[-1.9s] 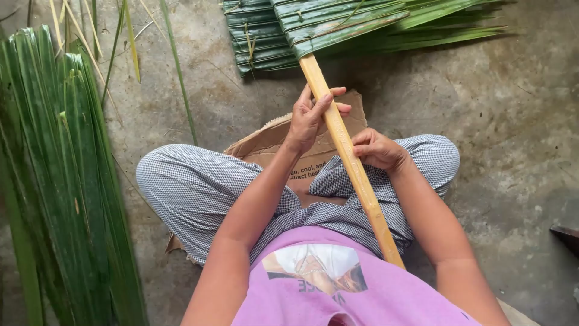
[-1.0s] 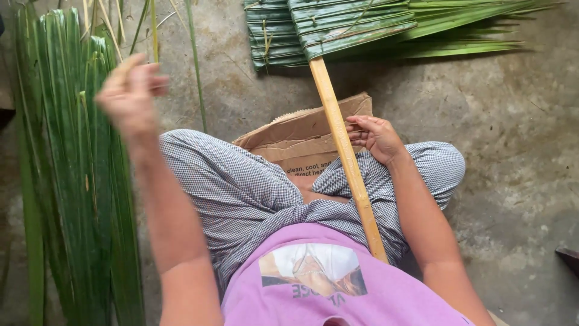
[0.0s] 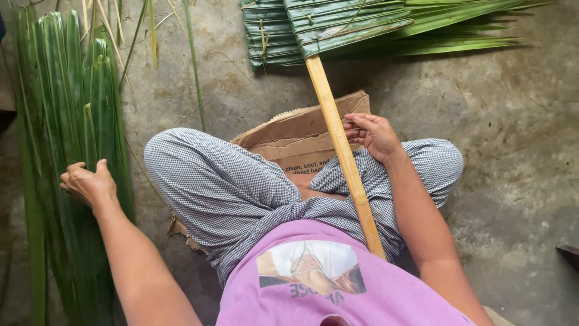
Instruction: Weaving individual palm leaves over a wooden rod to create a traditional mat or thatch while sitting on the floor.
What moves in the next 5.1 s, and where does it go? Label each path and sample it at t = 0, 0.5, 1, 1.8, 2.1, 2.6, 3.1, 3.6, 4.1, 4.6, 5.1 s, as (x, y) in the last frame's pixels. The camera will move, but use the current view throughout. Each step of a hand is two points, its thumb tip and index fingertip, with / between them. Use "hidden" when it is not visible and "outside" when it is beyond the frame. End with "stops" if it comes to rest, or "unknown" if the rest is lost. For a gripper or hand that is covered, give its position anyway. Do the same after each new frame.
long green palm leaf: (90, 154) (90, 154) (106, 145) (98, 141) (81, 95) (245, 69) (255, 101) (249, 94) (242, 77) (260, 90) (261, 90)
long green palm leaf: hidden hidden hidden hidden hidden (268, 64) (268, 104) (289, 88) (275, 102) (280, 101) (281, 102)
left hand: (103, 162)/(86, 165) (102, 161)/(77, 163) (117, 160)/(96, 154) (87, 159)/(82, 152) (56, 119)/(50, 101) (278, 57)/(295, 33) (311, 87)/(301, 54) (293, 94)/(289, 74) (279, 63)/(282, 49) (309, 69)/(321, 56) (312, 68)/(323, 58)
right hand: (356, 118)/(347, 116) (355, 118)/(347, 115) (354, 119)/(346, 116) (355, 118)/(346, 115) (364, 112)/(354, 108) (353, 100)/(345, 71) (378, 85)/(382, 47) (372, 76)/(382, 42) (357, 85)/(363, 56) (358, 77)/(354, 74) (359, 74)/(354, 76)

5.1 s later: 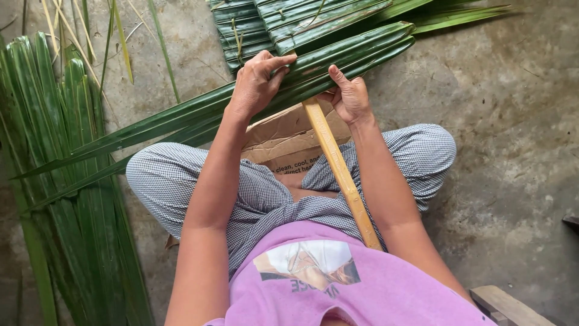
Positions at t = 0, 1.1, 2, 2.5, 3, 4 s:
long green palm leaf: (258, 107) (248, 109) stops
left hand: (284, 70)/(294, 58) (294, 95)/(281, 63) (299, 93)/(286, 61) (299, 93)/(286, 61) (299, 92)/(286, 61) (291, 83)/(280, 61)
right hand: (333, 70)/(328, 72) (334, 56)/(331, 56) (341, 52)/(336, 54) (342, 52)/(335, 54) (316, 62)/(314, 66) (312, 61)/(311, 58)

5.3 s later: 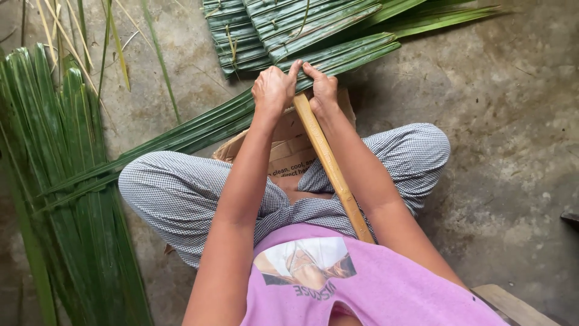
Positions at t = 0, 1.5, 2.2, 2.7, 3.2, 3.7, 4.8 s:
long green palm leaf: (249, 104) (334, 60) (335, 61) (331, 64) stops
long green palm leaf: (249, 118) (338, 73) (338, 74) (334, 77) (334, 76) (333, 77) (330, 81)
left hand: (299, 61)/(280, 88) (290, 70)/(287, 74) (289, 72)/(285, 74) (290, 71)/(286, 73) (289, 71)/(284, 74) (282, 66)/(284, 72) (263, 71)/(273, 74)
right hand: (307, 68)/(305, 64) (336, 69)/(325, 64) (361, 31)/(365, 50) (349, 44)/(353, 57) (351, 44)/(359, 56) (351, 49)/(360, 60) (357, 54)/(363, 68)

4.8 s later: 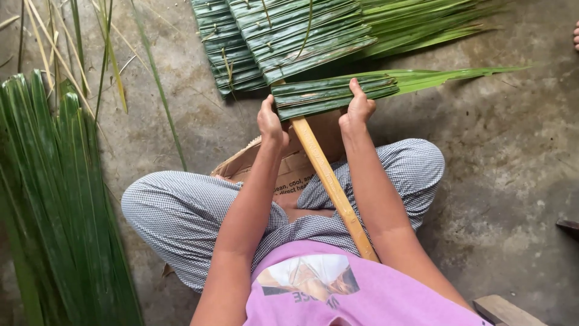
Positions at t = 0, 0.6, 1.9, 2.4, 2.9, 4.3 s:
long green palm leaf: (329, 89) (331, 81) (330, 68) (331, 70) stops
long green palm leaf: (331, 101) (332, 94) (334, 80) (334, 82) (338, 79) (339, 81)
left hand: (268, 93)/(277, 95) (268, 89)/(281, 96) (279, 78)/(289, 80) (282, 74)/(290, 80) (279, 75)/(283, 82) (265, 74)/(256, 74)
right hand: (355, 76)/(361, 88) (354, 66)/(358, 77) (353, 51)/(353, 52) (350, 54)/(347, 71) (305, 70)/(305, 79) (297, 70)/(306, 81)

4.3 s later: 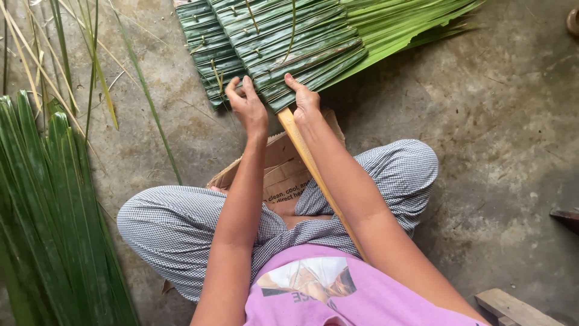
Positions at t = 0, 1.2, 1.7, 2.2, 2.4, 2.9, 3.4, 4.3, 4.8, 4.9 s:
thin green stitching strip: (294, 23) (240, 2) (245, 61) (246, 46) (247, 47) (258, 47) (316, 103) (267, 44) (261, 41) (264, 39)
left hand: (248, 77)/(239, 78) (244, 8)/(246, 14) (260, 75)/(260, 73) (266, 72)/(265, 70) (267, 73)/(266, 70) (270, 75)/(268, 73) (278, 77)/(275, 78) (273, 91)/(274, 95) (266, 114)/(267, 105) (248, 101)/(262, 101)
right hand: (280, 71)/(290, 82) (288, 78)/(288, 81) (285, 73)/(292, 84) (290, 79)/(289, 81) (292, 80)/(291, 82) (292, 84)/(292, 80) (289, 78)/(293, 81) (288, 73)/(292, 79) (294, 66)/(295, 73) (296, 64)/(296, 71)

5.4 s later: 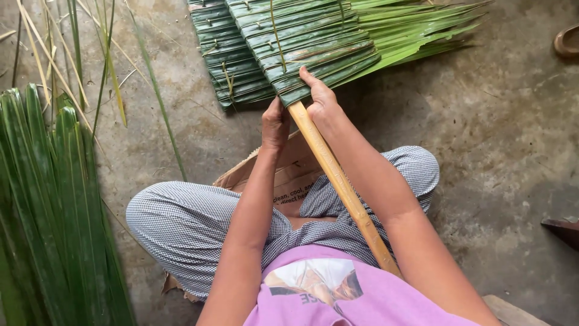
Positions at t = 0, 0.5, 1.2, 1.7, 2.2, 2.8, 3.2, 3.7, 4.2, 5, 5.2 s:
wooden rod with woven palm thatch: (313, 138) (312, 140) (311, 143) (310, 145) stops
long green palm leaf: (330, 62) (330, 65) (331, 69) (329, 70) stops
long green palm leaf: (335, 72) (335, 75) (335, 79) (333, 81) stops
thin green stitching strip: (277, 38) (277, 40) (276, 35) (282, 10) (280, 13) (286, 11) (297, 44) (287, 47) (281, 51) (283, 56) (285, 55)
left hand: (285, 109)/(291, 101) (288, 106)/(289, 106) (300, 106)/(298, 105) (267, 102)/(272, 95) (296, 92)/(294, 92) (300, 66)/(302, 67) outside (281, 41)/(281, 42) (282, 50)/(276, 54) (281, 68)/(276, 68) (278, 67)/(275, 54)
right hand: (303, 65)/(302, 72) (301, 66)/(303, 73) (299, 72)/(302, 84) (295, 73)/(303, 87) (300, 83)/(307, 95) (297, 79)/(303, 95) (297, 82)/(297, 90) (298, 83)/(298, 90) (300, 81)/(300, 87) (297, 83)/(297, 87) (293, 76)/(302, 91)

